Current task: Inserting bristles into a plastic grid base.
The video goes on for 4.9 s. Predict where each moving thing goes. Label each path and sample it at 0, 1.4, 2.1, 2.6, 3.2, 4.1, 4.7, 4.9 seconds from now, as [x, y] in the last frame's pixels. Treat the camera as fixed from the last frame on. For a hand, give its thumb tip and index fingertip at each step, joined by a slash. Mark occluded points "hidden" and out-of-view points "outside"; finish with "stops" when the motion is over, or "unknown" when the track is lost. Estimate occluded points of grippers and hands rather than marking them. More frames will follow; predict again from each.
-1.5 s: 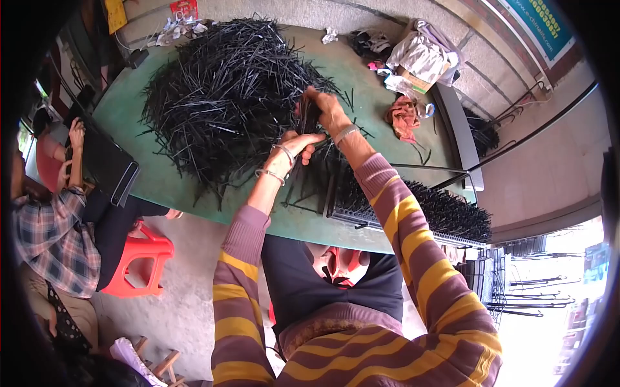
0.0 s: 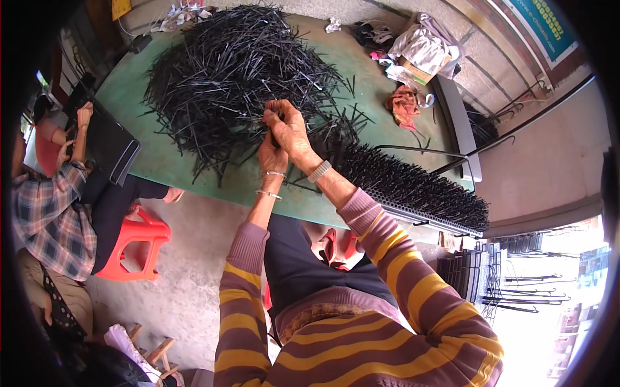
bundle of black bristles: [276, 131] [263, 162] [251, 187] [265, 183] [296, 216] [343, 228] stops
left hand: [266, 125]/[274, 114] [276, 159]/[270, 155] [251, 164]/[255, 173] [273, 168]/[278, 171] [305, 201]/[311, 201] [361, 222]/[361, 222] [356, 220]/[357, 222] [355, 221]/[357, 223]
right hand: [263, 114]/[269, 108] [285, 144]/[280, 136] [286, 173]/[286, 167] [285, 170]/[281, 167] [370, 180]/[369, 176] [374, 185]/[377, 179] [379, 207]/[377, 206] [403, 185]/[401, 183]

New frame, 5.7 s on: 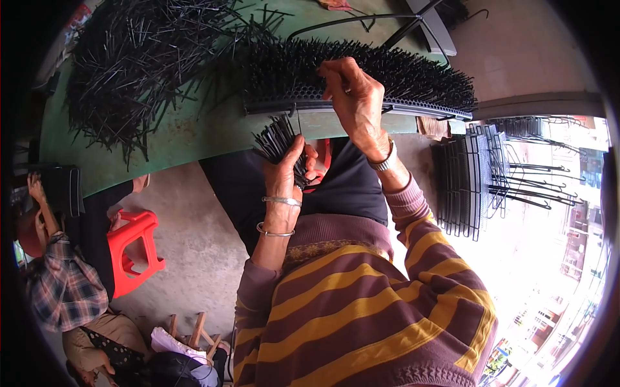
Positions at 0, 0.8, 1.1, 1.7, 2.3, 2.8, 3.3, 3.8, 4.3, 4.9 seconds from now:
bundle of black bristles: [283, 149] [285, 149] [290, 148] [286, 147] [293, 146] [296, 147] [294, 146] [293, 147] [295, 148] [299, 150]
left hand: [302, 139]/[308, 145] [306, 137]/[314, 156] [311, 136]/[318, 154] [306, 135]/[313, 139] [310, 135]/[318, 141] [317, 137]/[325, 148] [310, 136]/[317, 147] [314, 138]/[318, 139] [312, 136]/[318, 145] [317, 138]/[325, 149]
right hand: [329, 73]/[325, 68] [310, 76]/[309, 69] [310, 77]/[310, 71] [340, 79]/[339, 75] [328, 75]/[326, 71] [320, 79]/[320, 75] [319, 82]/[319, 77] [323, 112]/[320, 109] [340, 68]/[340, 66] [328, 86]/[327, 73]

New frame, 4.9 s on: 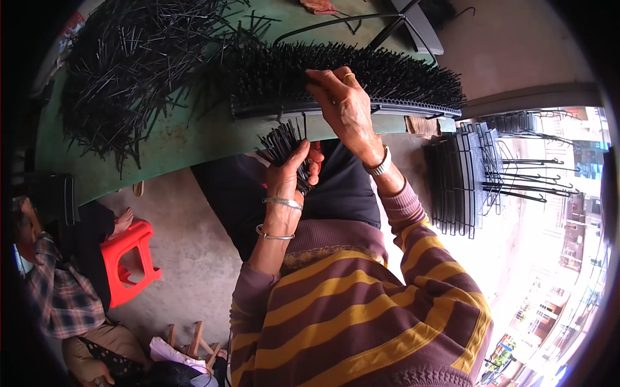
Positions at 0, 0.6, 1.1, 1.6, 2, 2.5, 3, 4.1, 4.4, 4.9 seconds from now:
bundle of black bristles: [288, 152] [283, 152] [282, 153] [270, 153] [281, 155] stops
left hand: [305, 140]/[313, 150] [299, 137]/[306, 147] [301, 139]/[309, 147] [280, 135]/[289, 134] [291, 140]/[299, 137] [295, 141]/[306, 150] [296, 142]/[305, 154] [292, 142]/[300, 150] stops
right hand: [314, 88]/[313, 75] [305, 78]/[309, 73] [301, 121]/[300, 121] [314, 77]/[314, 73] [309, 76]/[308, 74] [297, 73]/[297, 71] [289, 84]/[289, 81] [292, 83]/[289, 70] [286, 81]/[283, 75] [286, 87]/[287, 75]

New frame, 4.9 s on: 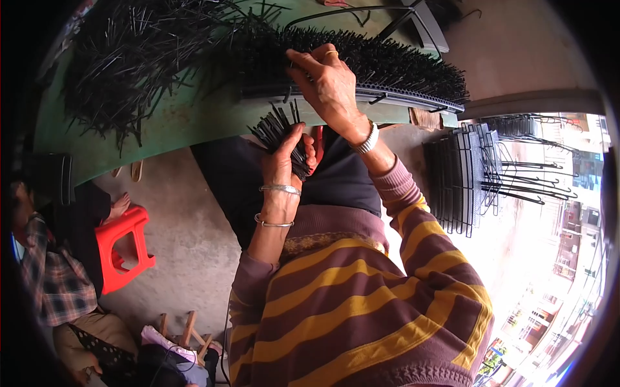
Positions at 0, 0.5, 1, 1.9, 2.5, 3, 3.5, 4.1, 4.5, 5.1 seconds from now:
right hand: [294, 69]/[296, 58] [309, 103]/[309, 106] [331, 53]/[332, 51] [323, 55]/[320, 52] [305, 67]/[303, 59] [307, 67]/[306, 62] [309, 69]/[307, 63] [305, 62]/[304, 57] [304, 60]/[305, 50] [307, 56]/[311, 51]

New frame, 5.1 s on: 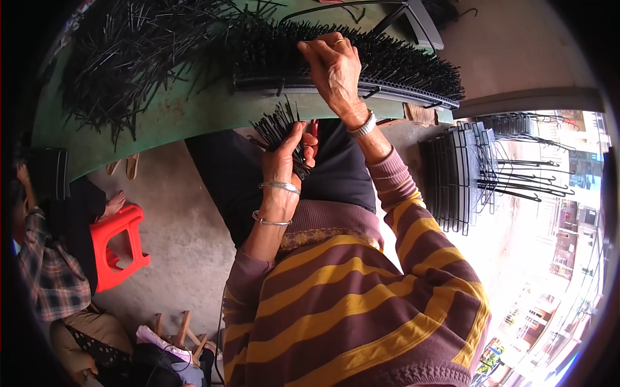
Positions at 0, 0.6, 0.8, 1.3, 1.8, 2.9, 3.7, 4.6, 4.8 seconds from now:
bundle of black bristles: [282, 135] [284, 135] [280, 137] [284, 133] [285, 137] [302, 142] [305, 145] [320, 155] [304, 149]
single black bristle: hidden [311, 133] [315, 99] hidden hidden hidden hidden hidden hidden
single black bristle: hidden hidden hidden [297, 106] [313, 108] hidden hidden hidden hidden
left hand: [299, 123]/[306, 126] [303, 121]/[309, 125] [295, 122]/[302, 126] [299, 120]/[307, 125] [301, 123]/[309, 125] [313, 129]/[324, 133] [315, 130]/[326, 133] [322, 137]/[329, 153] [302, 117]/[311, 132]
right hand: [302, 50]/[306, 45] [311, 98]/[308, 97] [325, 79]/[324, 79] [310, 61]/[308, 53] [322, 93]/[319, 93] [315, 58]/[315, 54] [316, 57]/[319, 51] [335, 98]/[297, 124] [357, 99]/[312, 101]

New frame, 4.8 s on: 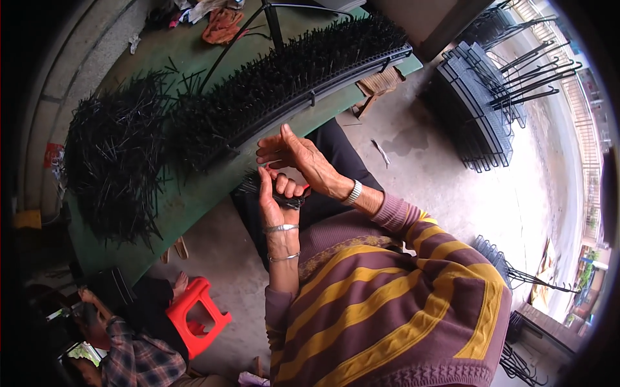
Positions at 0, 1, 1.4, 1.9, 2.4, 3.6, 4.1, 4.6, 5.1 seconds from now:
bundle of black bristles: [274, 192] [209, 212] [183, 175] [191, 171] [184, 179] [345, 79] [322, 91] [330, 107] [357, 5]
bristle-filled grid base with hook handle: [295, 87] [295, 87] [295, 87] [288, 100] [293, 100] [484, 127] [483, 141] [473, 73] [448, 35]
left hand: [258, 167]/[272, 174] [201, 194]/[208, 187] [192, 163]/[195, 169] [201, 157]/[204, 174] [197, 164]/[197, 181] [350, 82]/[339, 86] [330, 93]/[321, 96] [336, 106]/[326, 109] [369, 2]/[374, 14]
right hand: [288, 125]/[261, 146] [340, 36]/[319, 36] [314, 3]/[288, 21] [297, 9]/[282, 13] outside [505, 119]/[507, 133] [495, 122]/[499, 135] [490, 62]/[495, 71] [463, 22]/[469, 29]

